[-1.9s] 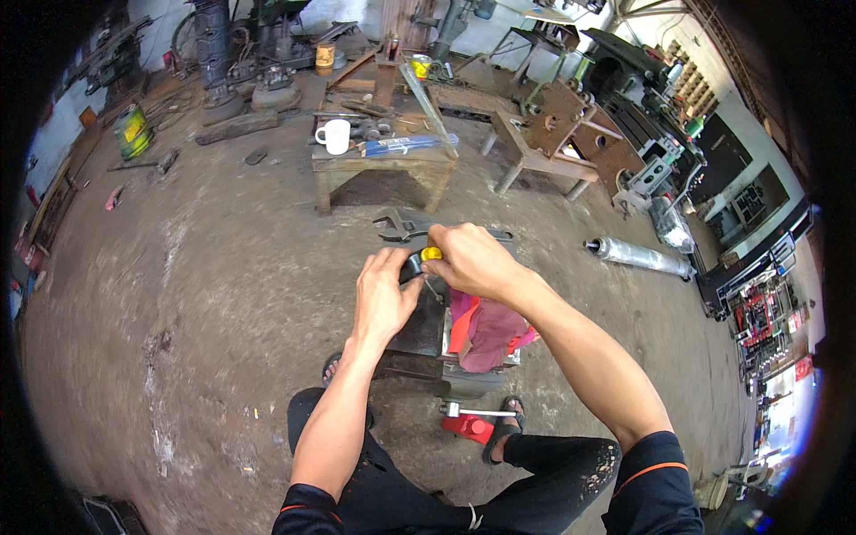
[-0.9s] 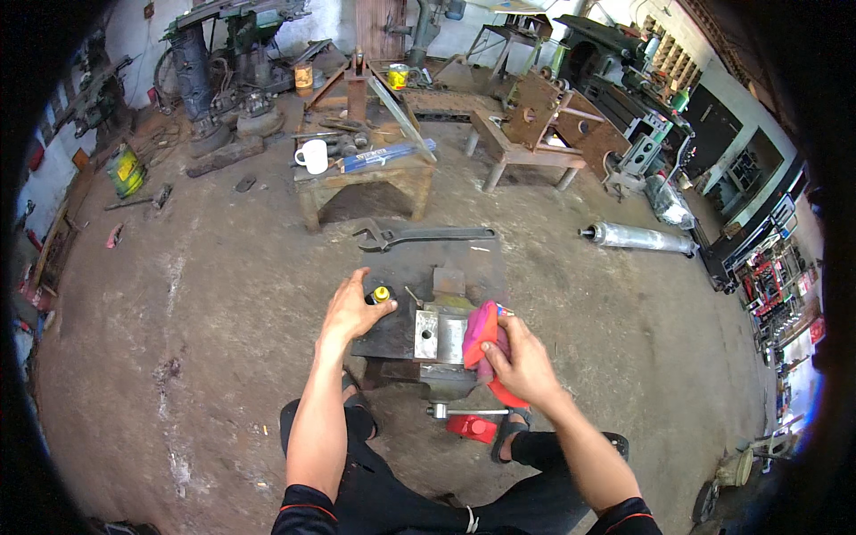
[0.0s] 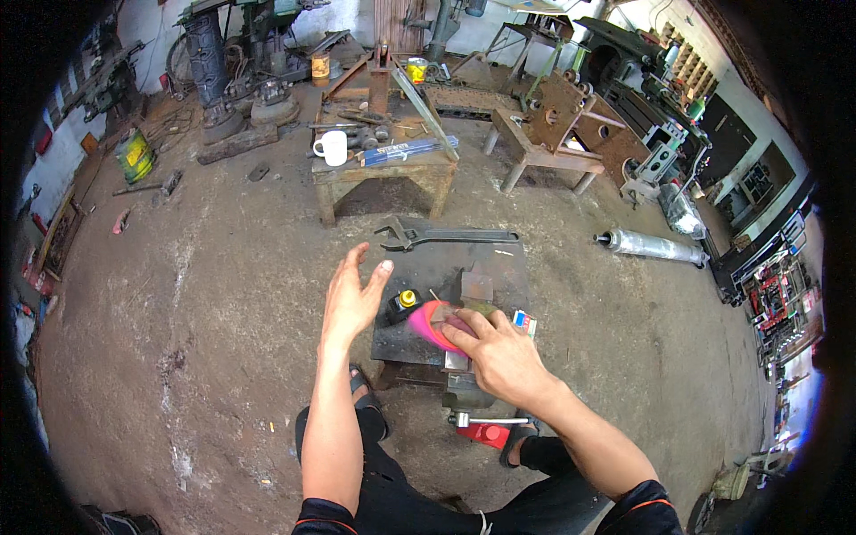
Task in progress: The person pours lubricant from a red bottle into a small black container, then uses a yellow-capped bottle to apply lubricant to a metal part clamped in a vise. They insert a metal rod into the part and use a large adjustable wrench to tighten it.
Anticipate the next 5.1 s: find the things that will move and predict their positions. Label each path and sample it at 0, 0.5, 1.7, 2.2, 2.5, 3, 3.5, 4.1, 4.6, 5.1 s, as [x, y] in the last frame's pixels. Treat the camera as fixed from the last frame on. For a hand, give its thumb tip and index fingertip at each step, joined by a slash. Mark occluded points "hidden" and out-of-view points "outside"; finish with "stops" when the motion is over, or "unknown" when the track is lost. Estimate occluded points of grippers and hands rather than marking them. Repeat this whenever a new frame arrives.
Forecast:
red and maroon rag: [439, 325] [578, 370] [479, 348] [482, 344] [518, 343] [543, 409] [366, 265] [275, 328] hidden hidden
red oil bottle: [486, 433] [486, 433] [486, 433] [486, 433] [486, 433] [486, 432] [487, 430] [478, 429] [471, 429] [522, 391]
left hand: [385, 264]/[360, 245] [385, 253]/[370, 232] [365, 259]/[354, 239] [411, 284]/[409, 268] [386, 280]/[385, 262] [533, 451]/[546, 417] [317, 314]/[298, 290] [271, 302]/[272, 289] [288, 301]/[280, 287] unknown
right hand: [492, 344]/[468, 323] [586, 346]/[590, 350] [491, 335]/[491, 323] [497, 329]/[498, 317] [538, 330]/[531, 321] [557, 410]/[523, 394] [491, 440]/[503, 421] [480, 434]/[483, 423] [464, 441]/[472, 417] [501, 405]/[518, 394]

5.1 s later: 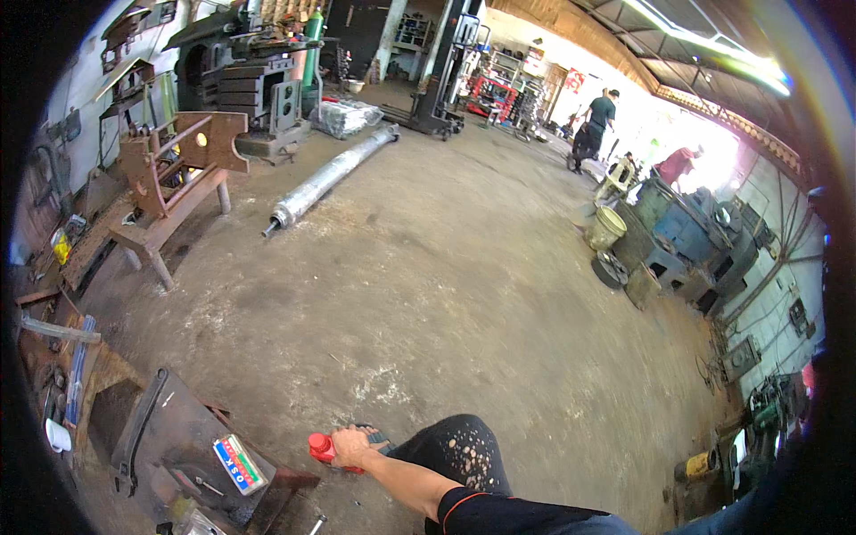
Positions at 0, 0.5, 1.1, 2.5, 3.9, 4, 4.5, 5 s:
red oil bottle: [325, 448] [263, 401] [240, 394] [228, 400] stops
tap set case with colorful label: [239, 463] [239, 463] [239, 463] [247, 470] [262, 444] [256, 449] [237, 458] [222, 454]
right hand: [336, 462]/[336, 437] [273, 415]/[277, 398] [248, 407]/[250, 383] [273, 486]/[227, 446] [279, 391]/[281, 356] [278, 423]/[267, 398] [269, 462]/[251, 433] [266, 452]/[251, 432]

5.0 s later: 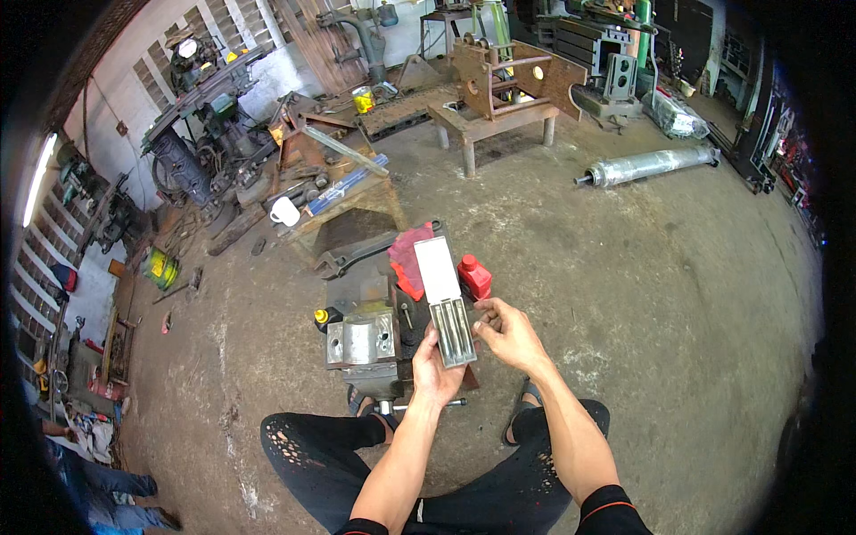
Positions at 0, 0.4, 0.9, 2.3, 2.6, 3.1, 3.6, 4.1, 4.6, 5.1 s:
red and maroon rag: [407, 257] [407, 257] [407, 257] [407, 257] [407, 257] [407, 257] [407, 257] [407, 251] [328, 308] [395, 389]
tap set case with colorful label: [445, 301] [437, 298] [435, 297] [435, 290] [438, 298] [433, 294] [426, 285] stops
metal threading tap rod: hidden hidden hidden hidden [463, 323] [482, 291] [418, 299] [318, 263] [315, 276] [376, 351]
left hand: [433, 330]/[445, 313] [432, 326]/[440, 306] [443, 323]/[435, 307] [440, 318]/[430, 304] [442, 319]/[436, 308] [431, 314]/[417, 303] [406, 293]/[409, 279] [306, 265]/[313, 257] [322, 277]/[331, 273] [375, 355]/[385, 337]
right hand: [478, 326]/[479, 307] [470, 342]/[478, 330] [469, 348]/[477, 337] [464, 342]/[475, 339] [467, 340]/[476, 335] [495, 308]/[497, 300] [447, 306]/[444, 296] [414, 250]/[420, 239] [355, 305]/[350, 281] [392, 387]/[398, 381]

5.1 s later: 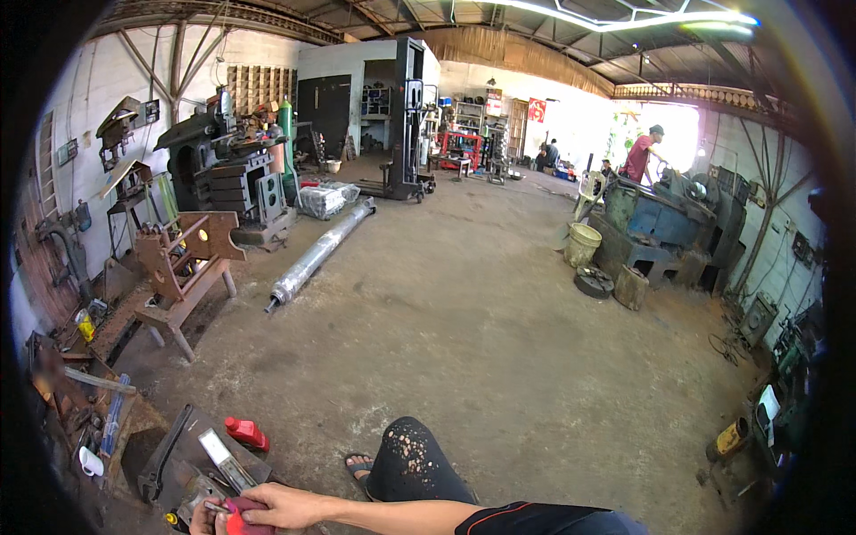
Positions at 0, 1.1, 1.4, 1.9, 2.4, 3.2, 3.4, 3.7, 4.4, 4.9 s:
small black bottle with yellow cap: [178, 516] [178, 516] [185, 519] [178, 515] [142, 519] [237, 451] [253, 450] [245, 461] [225, 457] [230, 459]
red and maroon rag: [246, 518] [156, 464] [213, 496] [226, 516] [186, 482] [179, 480] stops
metal threading tap rod: [217, 507] [188, 508] [198, 501] [196, 496] [161, 498] [216, 442] [240, 446] stops
left hand: [218, 509]/[213, 495] [180, 525]/[169, 520] [195, 523]/[173, 516] [184, 515]/[172, 512] [144, 517]/[133, 505] [175, 480]/[175, 468] [194, 470]/[190, 458] [200, 468]/[196, 459] [198, 464]/[197, 462] [196, 461]/[194, 463]
right hand: [244, 518]/[246, 516] [161, 451]/[152, 436] [223, 483]/[212, 483] [242, 517]/[239, 514] [187, 479]/[177, 459] [248, 462]/[240, 435] [266, 460]/[257, 436] [258, 468]/[248, 447] [240, 459]/[228, 441] [244, 458]/[230, 442]

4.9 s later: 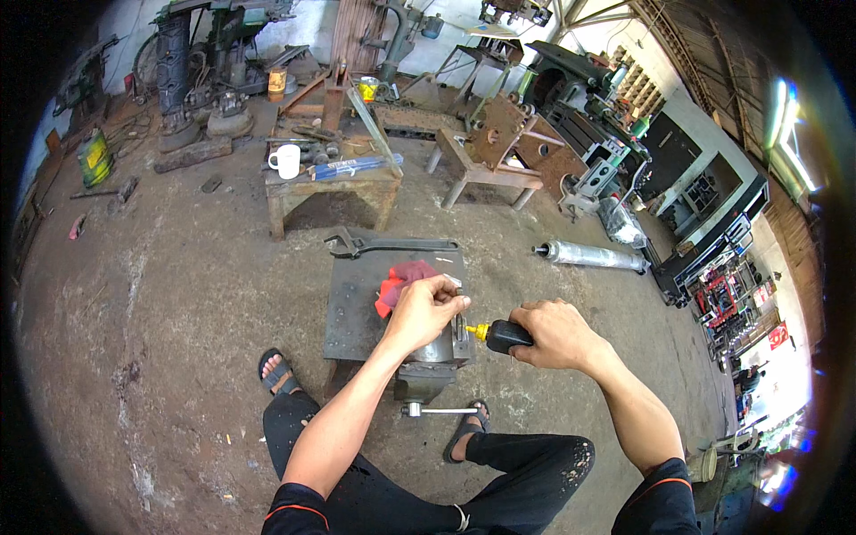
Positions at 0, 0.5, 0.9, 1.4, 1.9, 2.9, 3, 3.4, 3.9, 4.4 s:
small black bottle with yellow cap: [504, 337] [504, 336] [503, 335] [502, 334] [501, 337] [520, 347] [520, 340] [472, 259] [430, 255] [434, 252]
metal threading tap rod: [459, 320] [459, 319] [459, 320] [458, 319] [459, 316] [477, 325] [474, 324] [472, 327] stops
left hand: [467, 302]/[454, 298] [468, 302]/[449, 303] [468, 302]/[450, 303] [474, 300]/[451, 305] [474, 298]/[448, 303] [481, 335]/[476, 320] [479, 335]/[474, 320] [474, 338]/[478, 322] [339, 246]/[315, 231] [333, 242]/[320, 249]
right hand: [520, 352]/[522, 329] [519, 350]/[523, 329] [519, 352]/[524, 331] [518, 349]/[524, 331] [514, 356]/[519, 334] [521, 361]/[526, 340] [520, 354]/[526, 335] [469, 276]/[478, 263] [437, 277]/[442, 250] [512, 322]/[518, 290]

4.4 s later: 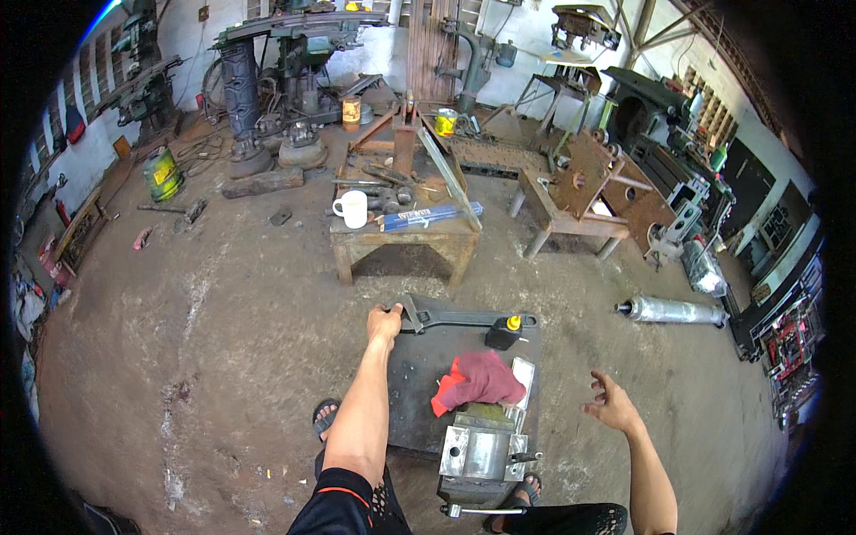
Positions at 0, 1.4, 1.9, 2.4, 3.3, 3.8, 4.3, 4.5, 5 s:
metal threading tap rod: [526, 457] [526, 457] [538, 442] [539, 444] [523, 429] [490, 418] [493, 422] [493, 428] [493, 443]
large adjustable wrench: [461, 318] [653, 367] [645, 481] [622, 444] [611, 524] [590, 531] [595, 534] [593, 534] outside
left hand: [399, 303]/[386, 307] [535, 406]/[538, 371] [540, 451]/[538, 435] [538, 455]/[537, 435] [514, 427]/[517, 416] [497, 405]/[491, 401] [501, 412]/[495, 398] [492, 418]/[497, 407] [493, 432]/[481, 423]
right hand: [582, 410]/[594, 372] [627, 383]/[625, 365] [642, 476]/[628, 491] [598, 458]/[612, 470] [624, 513]/[601, 525] [606, 518]/[582, 521] [605, 523]/[579, 534] [605, 531]/outside outside

